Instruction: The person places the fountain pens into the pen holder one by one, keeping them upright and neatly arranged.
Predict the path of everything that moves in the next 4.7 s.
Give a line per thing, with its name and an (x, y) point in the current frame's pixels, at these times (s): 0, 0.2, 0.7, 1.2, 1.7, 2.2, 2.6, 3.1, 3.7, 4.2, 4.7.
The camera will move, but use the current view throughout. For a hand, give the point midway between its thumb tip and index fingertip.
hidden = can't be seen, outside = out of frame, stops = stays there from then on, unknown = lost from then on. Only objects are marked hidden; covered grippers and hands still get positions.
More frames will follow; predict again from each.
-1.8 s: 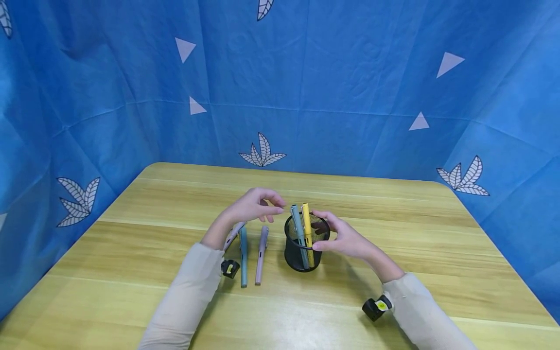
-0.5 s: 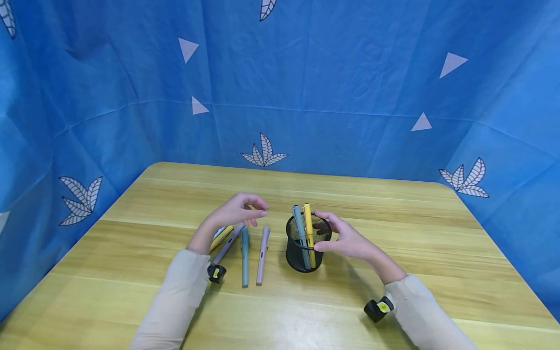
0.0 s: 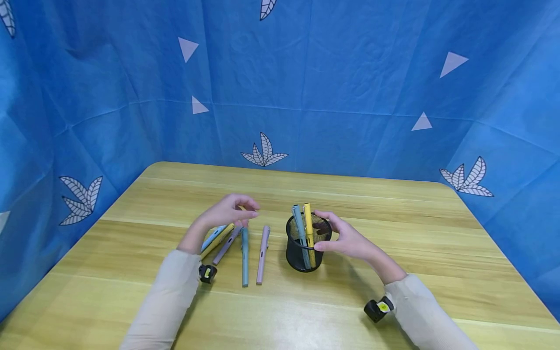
left hand: (260, 211) (257, 211) (248, 215) (240, 212) (235, 215) (231, 219) (231, 218) (231, 216) (233, 216) (233, 219) (232, 221)

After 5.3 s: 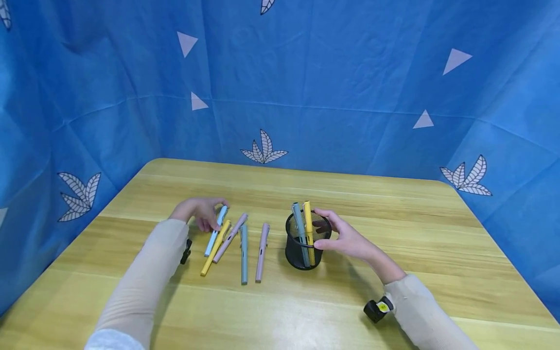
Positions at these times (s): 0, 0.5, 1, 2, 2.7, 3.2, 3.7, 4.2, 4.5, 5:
light blue fountain pen: (216, 230) (216, 232) (214, 232) (211, 229) (216, 227) (225, 223) (243, 217) (263, 210) (271, 205) (289, 196)
left hand: (229, 217) (227, 219) (225, 217) (221, 212) (229, 209) (236, 205) (256, 197) (275, 191) (282, 186) (298, 178)

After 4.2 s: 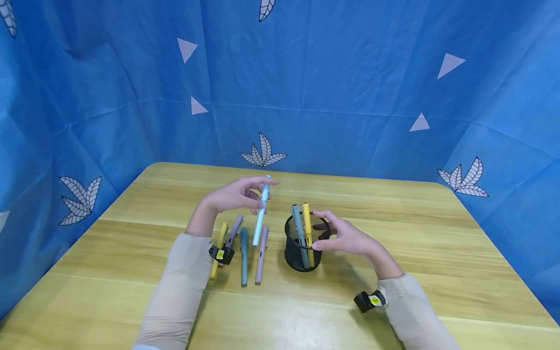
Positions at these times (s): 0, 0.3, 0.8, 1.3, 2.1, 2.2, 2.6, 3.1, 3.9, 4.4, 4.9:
light blue fountain pen: (262, 212) (270, 207) (288, 198) (294, 200) (294, 208) (295, 208) (294, 216) (297, 222) (295, 235) stops
left hand: (274, 193) (281, 188) (296, 180) (300, 183) (303, 186) (304, 187) (302, 197) (300, 205) (296, 210) (291, 206) (282, 203)

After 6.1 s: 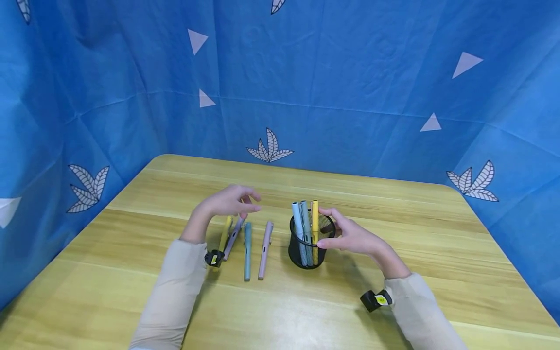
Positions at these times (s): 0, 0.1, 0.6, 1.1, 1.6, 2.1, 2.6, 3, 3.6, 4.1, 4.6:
left hand: (264, 205) (262, 206) (251, 210) (239, 214) (232, 221) (232, 224) (233, 225) (234, 226) (233, 228) (228, 222) (230, 219)

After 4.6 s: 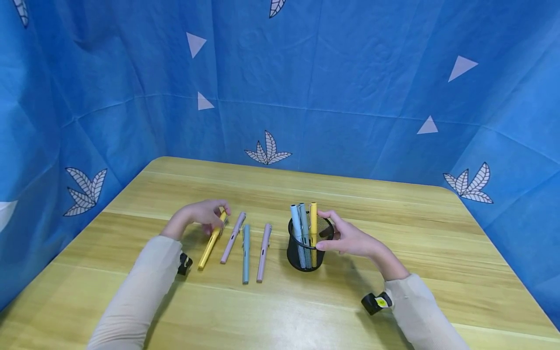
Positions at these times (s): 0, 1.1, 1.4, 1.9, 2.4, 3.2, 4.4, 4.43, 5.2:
yellow fountain pen: (213, 241) (226, 232) (230, 231) (242, 226) (254, 221) (274, 208) (301, 191) (301, 191) (306, 198)
left hand: (229, 221) (243, 212) (248, 209) (260, 204) (272, 199) (287, 185) (307, 167) (307, 167) (312, 175)

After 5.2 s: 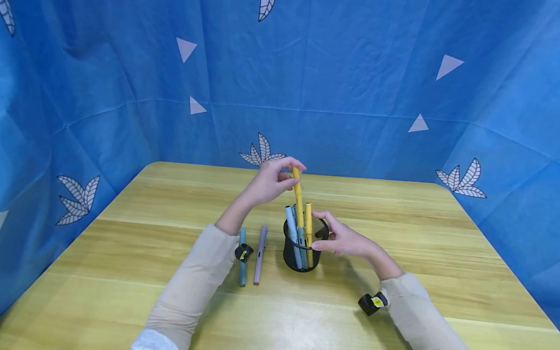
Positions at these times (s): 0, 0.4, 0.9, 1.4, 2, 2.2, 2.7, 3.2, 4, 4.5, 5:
yellow fountain pen: (298, 198) (300, 206) (302, 214) (301, 224) (302, 231) (302, 231) (302, 237) stops
left hand: (304, 176) (305, 182) (307, 190) (306, 199) (304, 205) (304, 207) (303, 210) (299, 202) (286, 203) (278, 204) (270, 202)

